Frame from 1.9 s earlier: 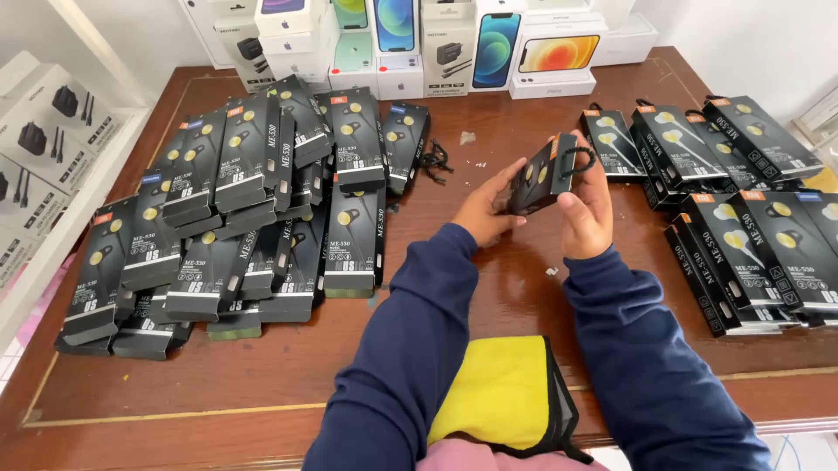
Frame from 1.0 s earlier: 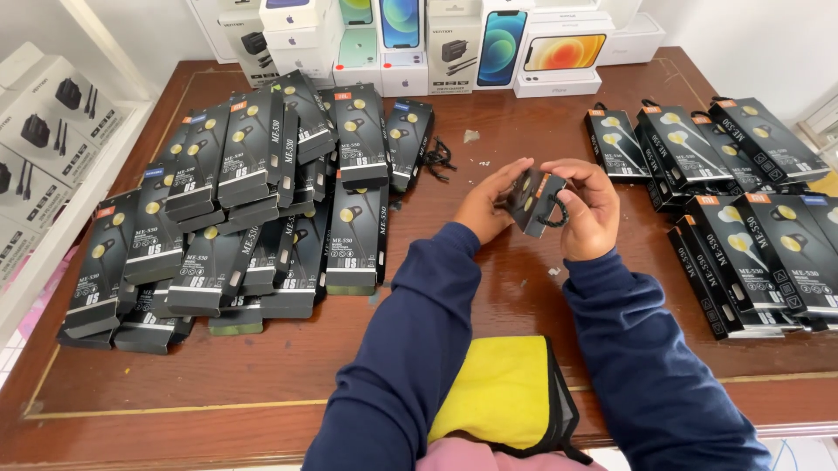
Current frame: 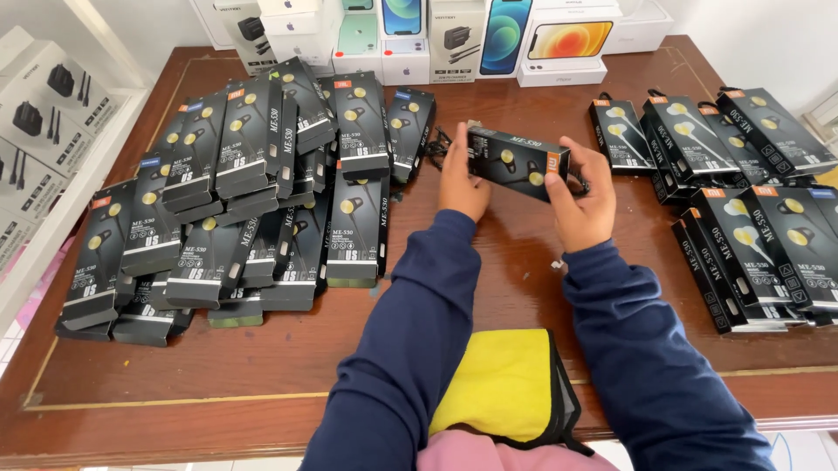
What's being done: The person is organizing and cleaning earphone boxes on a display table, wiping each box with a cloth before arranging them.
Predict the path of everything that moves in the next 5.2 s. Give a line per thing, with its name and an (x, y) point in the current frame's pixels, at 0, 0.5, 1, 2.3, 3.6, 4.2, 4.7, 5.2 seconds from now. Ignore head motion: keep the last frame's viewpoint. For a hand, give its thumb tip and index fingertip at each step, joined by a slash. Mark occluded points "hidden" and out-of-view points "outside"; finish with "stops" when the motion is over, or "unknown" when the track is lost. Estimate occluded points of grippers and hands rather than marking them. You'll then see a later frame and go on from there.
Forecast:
black ME-530 earphone box: (517, 164) (525, 157) (572, 170) (549, 140) (551, 120) (539, 131) (535, 119) (546, 155)
black cord handle: (579, 184) hidden hidden hidden hidden hidden (564, 46) (572, 108)
left hand: (479, 178)/(459, 120) (460, 148)/(466, 145) (512, 188)/(514, 154) (525, 180)/(498, 129) (519, 175)/(508, 155) (509, 167)/(507, 152) (535, 186)/(500, 146) (510, 201)/(507, 148)
right hand: (553, 174)/(567, 141) (592, 157)/(593, 148) (644, 155)/(638, 152) (556, 165)/(598, 133) (551, 181)/(568, 140) (561, 170)/(569, 142) (531, 187)/(544, 155) (581, 160)/(628, 129)

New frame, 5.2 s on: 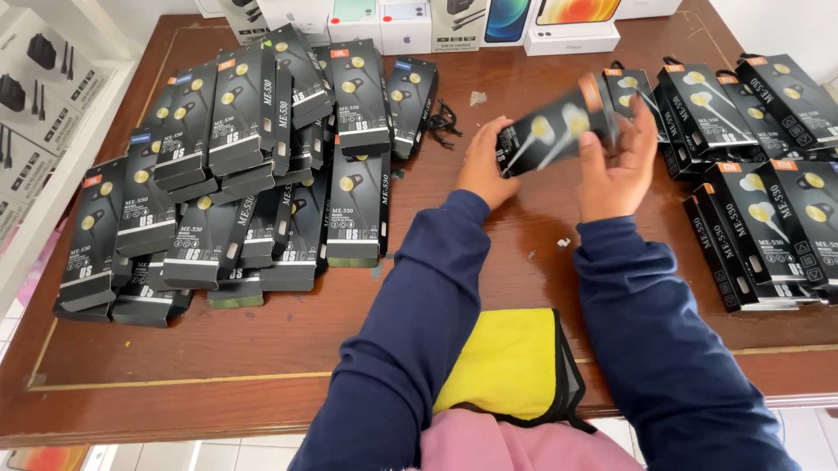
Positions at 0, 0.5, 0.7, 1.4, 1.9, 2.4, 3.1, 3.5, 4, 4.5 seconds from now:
black ME-530 earphone box: (553, 128) (547, 140) (553, 140) (587, 123) (583, 127) (584, 98) (556, 120) (552, 133) (560, 111) (544, 124)
black cord handle: (581, 77) (588, 142) (578, 143) (690, 120) (677, 135) (668, 32) (574, 83) (538, 103) (614, 39) (587, 104)
left hand: (514, 177)/(511, 121) (536, 165)/(533, 103) (551, 168)/(551, 103) (515, 155)/(535, 101) (503, 148)/(534, 103) (545, 167)/(521, 94) (506, 134)/(502, 100) (515, 137)/(509, 111) (538, 176)/(508, 107) (522, 171)/(508, 103)
right hand: (590, 134)/(641, 98) (554, 146)/(585, 126) (546, 149)/(578, 128) (645, 137)/(680, 114) (642, 143)/(657, 134) (608, 135)/(635, 109) (598, 128)/(593, 113) (588, 131)/(579, 131) (548, 161)/(565, 130) (576, 144)/(595, 123)

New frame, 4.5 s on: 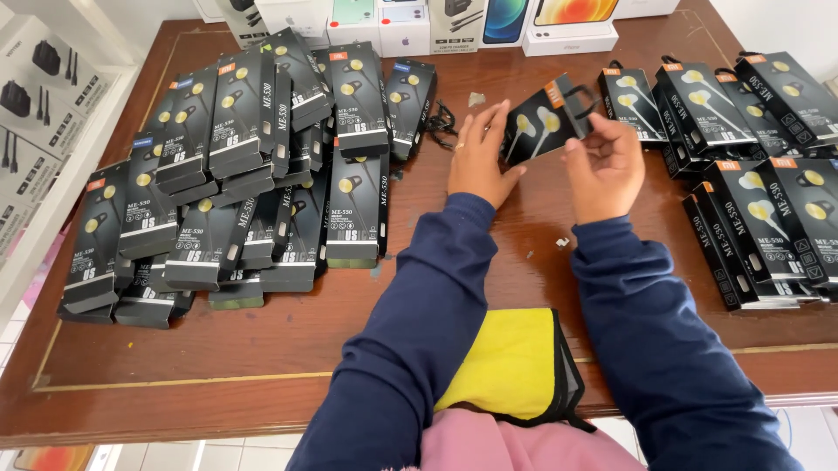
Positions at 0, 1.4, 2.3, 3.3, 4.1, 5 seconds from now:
black ME-530 earphone box: (542, 122) (523, 122) (508, 123) (521, 129) (529, 137) (507, 137)
black cord handle: (584, 101) (562, 159) (560, 154) (551, 147) (557, 140) (540, 123)
left hand: (521, 169)/(506, 101) (506, 142)/(543, 113) (503, 152)/(534, 110) (545, 166)/(526, 113) (532, 150)/(529, 149) (526, 144)/(520, 151)
right hand: (574, 141)/(592, 120) (573, 165)/(591, 112) (538, 158)/(580, 117) (572, 146)/(568, 119) (549, 147)/(558, 122) (578, 141)/(601, 119)

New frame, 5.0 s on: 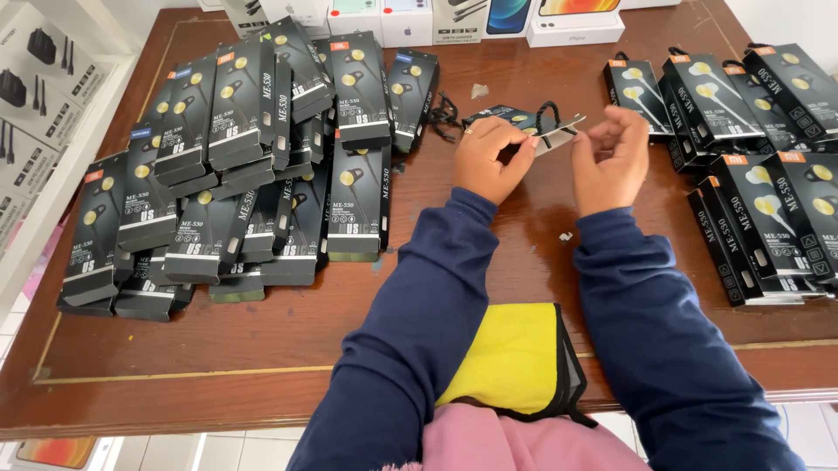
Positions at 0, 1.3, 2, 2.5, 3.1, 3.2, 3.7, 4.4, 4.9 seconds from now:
black ME-530 earphone box: (513, 128) (522, 125) (517, 127) (507, 122) (513, 120) (510, 122) (537, 118) (574, 146) (567, 129)
black cord handle: (547, 114) (560, 117) (538, 124) (531, 121) (539, 121) (542, 122) (511, 113) (461, 98) hidden
left hand: (533, 136)/(527, 143) (541, 140)/(541, 138) (534, 137)/(516, 84) (539, 136)/(524, 90) (544, 135)/(537, 90) (552, 138)/(544, 92) (524, 130)/(524, 111) (459, 105)/(448, 90) (568, 162)/(552, 110)
right hand: (585, 133)/(609, 110) (549, 136)/(561, 142) (556, 139)/(567, 132) (556, 139)/(557, 141) (564, 135)/(568, 140) (565, 133)/(568, 138) (523, 160)/(583, 101) (534, 151)/(591, 102) (570, 149)/(598, 95)

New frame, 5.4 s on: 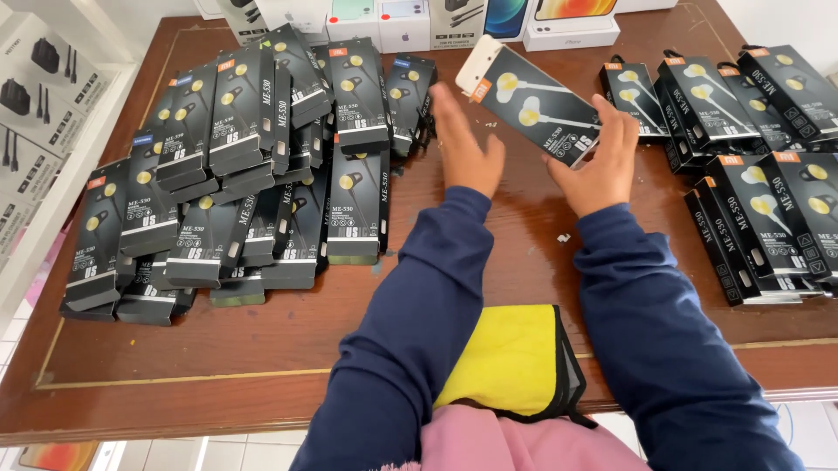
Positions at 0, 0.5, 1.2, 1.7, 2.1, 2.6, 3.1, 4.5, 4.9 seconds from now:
black ME-530 earphone box: (537, 105) (511, 137) (507, 136) (508, 136) (526, 115) (525, 127) (531, 133) (519, 151) (518, 165)
yellow cloth with black trim: (509, 361) (509, 361) (509, 361) (509, 361) (509, 361) (509, 361) (509, 361) (488, 358) (618, 281)
left hand: (487, 136)/(440, 88) (526, 164)/(533, 105) (515, 157)/(537, 117) (505, 157)/(536, 118) (507, 174)/(526, 102) (543, 177)/(550, 127) (530, 181)/(554, 135) (512, 199)/(540, 181) (504, 219)/(530, 198)
right hand: (546, 159)/(597, 97) (537, 170)/(568, 106) (556, 162)/(563, 125) (572, 160)/(560, 127) (578, 154)/(581, 124) (551, 170)/(561, 154) (558, 166)/(564, 160) (505, 384)/(506, 359) (571, 285)/(588, 234)

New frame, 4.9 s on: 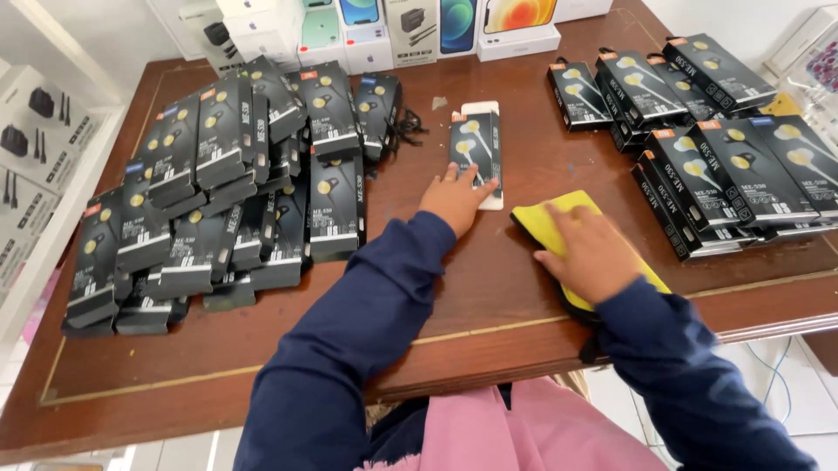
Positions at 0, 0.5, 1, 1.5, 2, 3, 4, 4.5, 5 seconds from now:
black ME-530 earphone box: (477, 153) (478, 172) (475, 173) (483, 169) (482, 154) (466, 167) (474, 156) (487, 147) (497, 86)
yellow cloth with black trim: (583, 251) (533, 191) (535, 180) (546, 268) (521, 246) (511, 171) (538, 272) (523, 281) (523, 281)
left hand: (471, 202)/(492, 182) (476, 230)/(495, 209) (470, 226)/(491, 205) (475, 210)/(480, 196) (494, 212)/(463, 163) (474, 228)/(486, 206) (479, 211)/(484, 186) (478, 174)/(461, 154) (493, 154)/(471, 119)
right hand: (538, 256)/(547, 208) (497, 171)/(494, 161) (502, 157)/(503, 147) (513, 257)/(503, 231) (485, 206)/(483, 180) (493, 139)/(491, 119) (498, 294)/(474, 283) (497, 179)/(516, 156) (519, 153)/(525, 110)

